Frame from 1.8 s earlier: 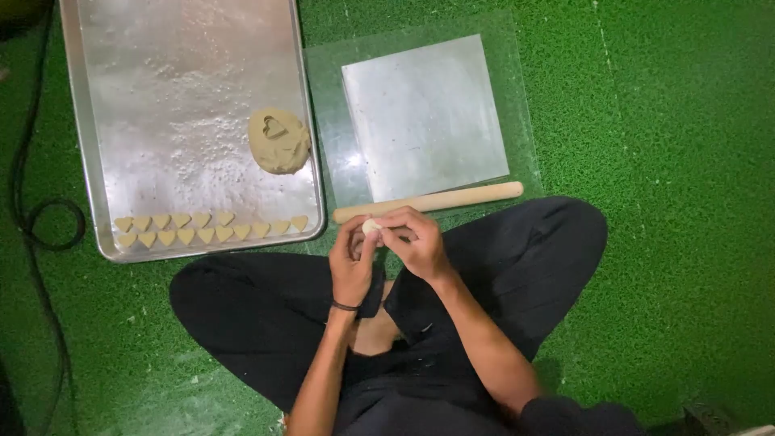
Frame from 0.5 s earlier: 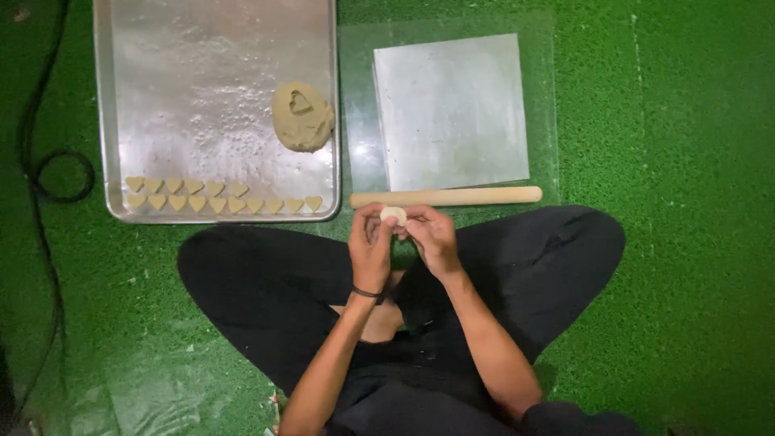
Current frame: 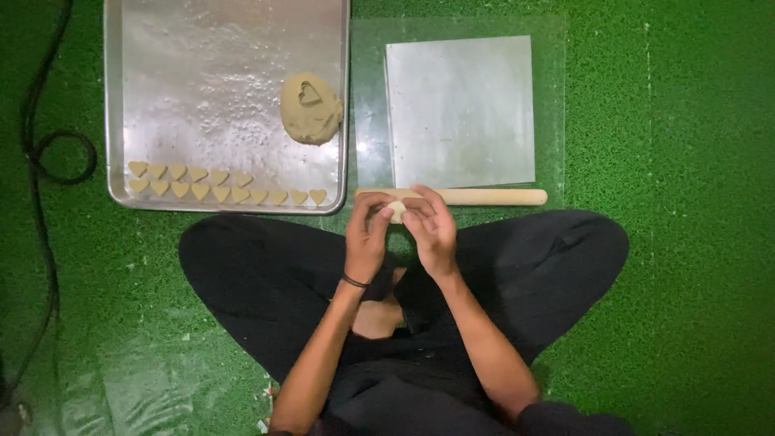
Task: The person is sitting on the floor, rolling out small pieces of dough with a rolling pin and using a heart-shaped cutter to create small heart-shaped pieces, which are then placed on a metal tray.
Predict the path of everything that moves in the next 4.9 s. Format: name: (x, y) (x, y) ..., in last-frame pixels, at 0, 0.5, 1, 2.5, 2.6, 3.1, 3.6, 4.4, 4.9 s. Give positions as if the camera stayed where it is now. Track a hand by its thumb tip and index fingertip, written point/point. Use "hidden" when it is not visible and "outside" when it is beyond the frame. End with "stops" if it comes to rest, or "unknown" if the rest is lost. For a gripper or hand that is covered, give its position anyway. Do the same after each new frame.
small piece of dough: (396, 212) (391, 206) (394, 215) (394, 215) (393, 214) (411, 212) (402, 216) (335, 191) (307, 190)
left hand: (389, 208)/(393, 197) (389, 205)/(390, 194) (395, 219)/(393, 204) (399, 217)/(401, 203) (402, 219)/(401, 204) (406, 222)/(413, 194) (403, 221)/(410, 212) (333, 198)/(342, 188) (305, 192)/(313, 179)
right hand: (405, 213)/(412, 189) (394, 222)/(401, 206) (402, 220)/(403, 213) (401, 223)/(404, 220) (398, 232)/(403, 216) (424, 216)/(424, 209) (408, 224)/(408, 220) (344, 201)/(333, 185) (317, 136)/(317, 133)

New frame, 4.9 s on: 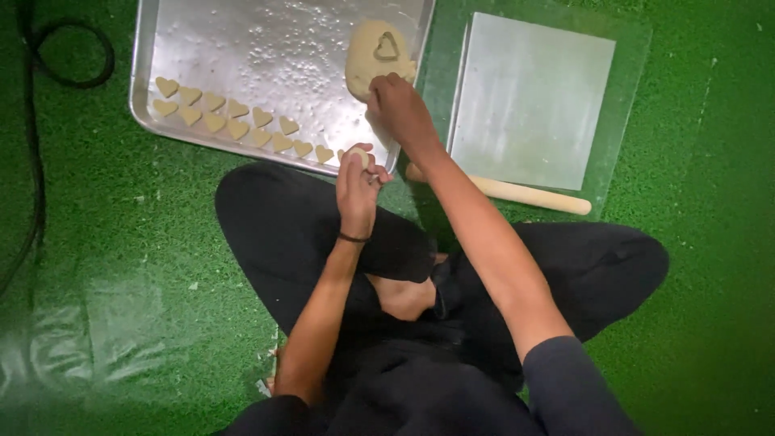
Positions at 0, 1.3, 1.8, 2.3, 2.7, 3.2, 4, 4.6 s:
small piece of dough: (358, 157) (357, 150) (373, 144) (391, 164) (413, 194) (441, 198) (444, 195) (442, 191)
left hand: (357, 159)/(368, 146) (357, 153)/(361, 133) (369, 155)/(365, 136) (395, 169)/(393, 151) (412, 198)/(410, 164) (434, 208)/(434, 175) (445, 209)/(439, 183) (442, 198)/(440, 179)
right hand: (375, 97)/(375, 93) (373, 96)/(372, 89) (389, 149)/(389, 139) (411, 178)/(398, 162) (414, 192)/(411, 178) (453, 201)/(448, 184) (453, 189)/(450, 182) (450, 193)/(446, 182)

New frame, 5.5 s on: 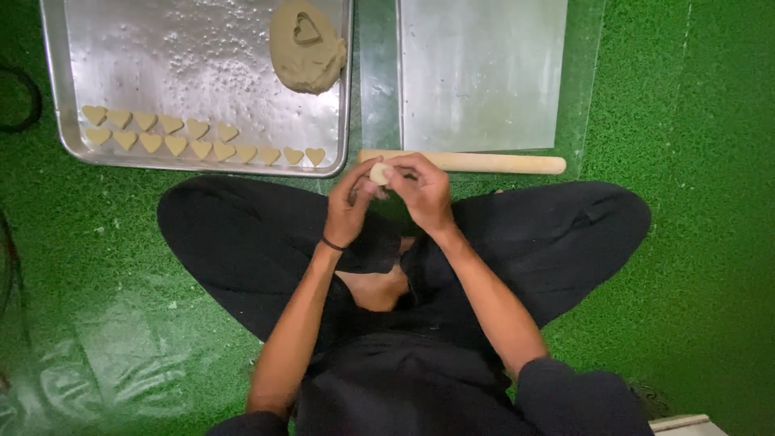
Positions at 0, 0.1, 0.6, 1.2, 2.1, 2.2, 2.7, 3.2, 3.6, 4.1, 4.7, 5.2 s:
small piece of dough: (380, 174) (377, 173) (374, 168) (376, 175) (370, 171) (369, 173) (369, 177) (372, 171) (354, 193) (387, 213) (391, 196) (378, 211)
left hand: (374, 183)/(377, 157) (378, 184)/(377, 160) (367, 173)/(372, 149) (369, 181)/(375, 158) (369, 178)/(365, 159) (369, 181)/(366, 161) (368, 179)/(372, 161) (364, 174)/(372, 169) (336, 154)/(363, 131) (346, 168)/(370, 113) (366, 154)/(378, 102) (323, 157)/(357, 87)
right hand: (389, 170)/(386, 163) (386, 172)/(385, 165) (386, 176)/(382, 168) (382, 175)/(384, 165) (377, 178)/(375, 170) (378, 181)/(375, 174) (376, 185)/(377, 177) (382, 174)/(381, 165) (361, 196)/(360, 193) (396, 223)/(380, 126) (362, 234)/(350, 123) (358, 260)/(344, 153)

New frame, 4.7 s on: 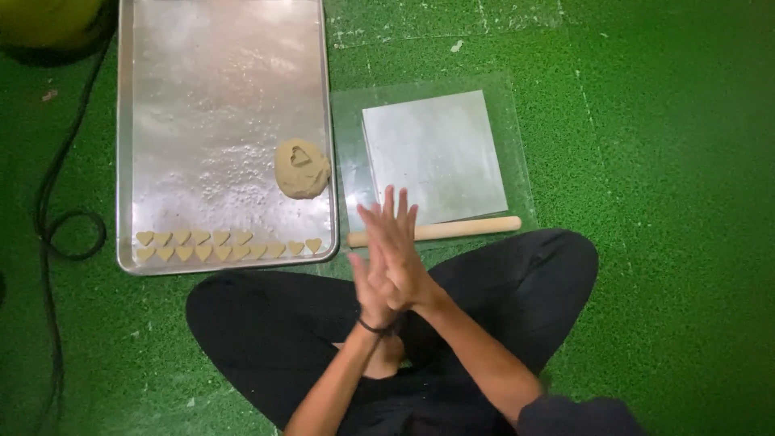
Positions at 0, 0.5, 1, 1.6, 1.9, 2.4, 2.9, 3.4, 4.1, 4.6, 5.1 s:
small piece of dough: (386, 276) (376, 287) (373, 294) (389, 290) (377, 294) (390, 293) (369, 287) (390, 285) (384, 284) (386, 291) (377, 278)
left hand: (364, 248)/(372, 212) (331, 253)/(353, 203) (335, 251)/(372, 209) (344, 289)/(359, 218) (346, 244)/(368, 220) (367, 251)/(384, 213) (324, 246)/(352, 199) (338, 256)/(371, 213) (357, 254)/(383, 218) (393, 266)/(397, 229) (355, 236)/(390, 220)
right hand: (361, 303)/(346, 224) (360, 324)/(342, 243) (351, 344)/(330, 260) (360, 291)/(357, 219) (360, 308)/(350, 238) (363, 304)/(347, 230) (348, 333)/(326, 254) (372, 275)/(372, 204) (360, 281)/(361, 205) (359, 302)/(350, 221) (353, 301)/(339, 243)

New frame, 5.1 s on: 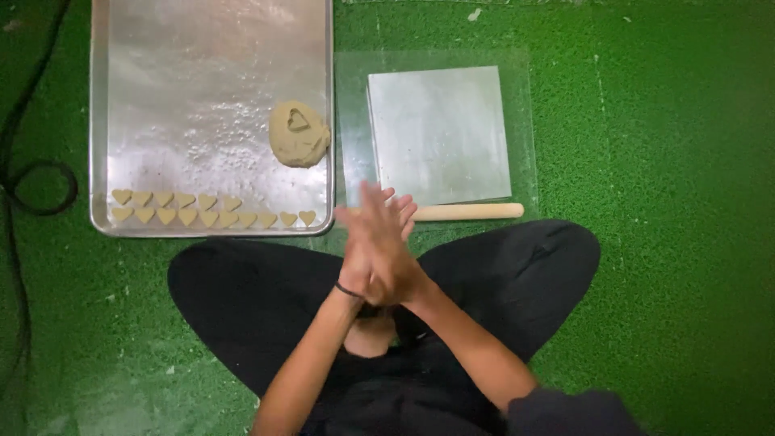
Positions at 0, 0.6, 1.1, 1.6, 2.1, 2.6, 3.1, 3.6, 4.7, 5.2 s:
small piece of dough: (374, 252) (381, 231) (389, 231) (381, 225) (380, 226) (387, 230) stops
left hand: (351, 206)/(389, 192) (390, 247)/(387, 209) (387, 242)/(389, 215) (382, 235)/(377, 206) (382, 229)/(383, 216) (389, 235)/(389, 222) (388, 232)/(389, 227) (391, 230)/(394, 224) (398, 234)/(394, 224) (394, 234)/(393, 230)
right hand: (351, 276)/(337, 213) (387, 219)/(381, 234) (386, 229)/(387, 239) (390, 229)/(387, 217) (387, 231)/(384, 214) (394, 230)/(389, 215) (397, 229)/(392, 221) (397, 225)/(392, 213) (402, 229)/(399, 221) (405, 223)/(398, 211)

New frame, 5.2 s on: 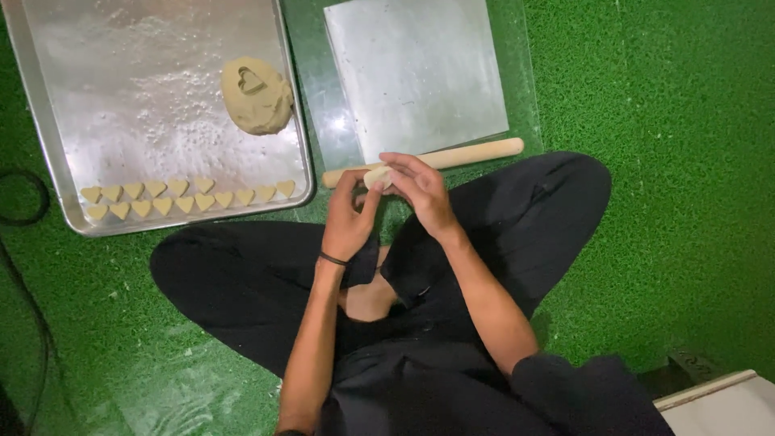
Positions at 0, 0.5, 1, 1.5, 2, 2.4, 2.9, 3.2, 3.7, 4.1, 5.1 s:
small piece of dough: (378, 178) (384, 182) (386, 180) (387, 174) (421, 101) (417, 102) (417, 82) stops
wooden rolling pin: (423, 162) (423, 162) (423, 162) (423, 162) (423, 162) (424, 162) (415, 113) (411, 92) (413, 82) (413, 76) (414, 91)
left hand: (378, 185)/(378, 181) (380, 185)/(379, 176) (384, 184)/(385, 178) (387, 182)/(380, 164) (395, 178)/(387, 153) (391, 182)/(386, 160) (382, 136)/(370, 114) (382, 109)/(370, 91) (385, 75)/(357, 40) (377, 51)/(353, 24) (376, 71)/(348, 42)
right hand: (390, 171)/(382, 158) (389, 176)/(382, 169) (392, 175)/(388, 171) (397, 172)/(394, 166) (426, 96)/(431, 91) (418, 99)/(424, 91) (459, 59)/(460, 54) (460, 49)/(460, 33) (457, 33)/(459, 4) unknown

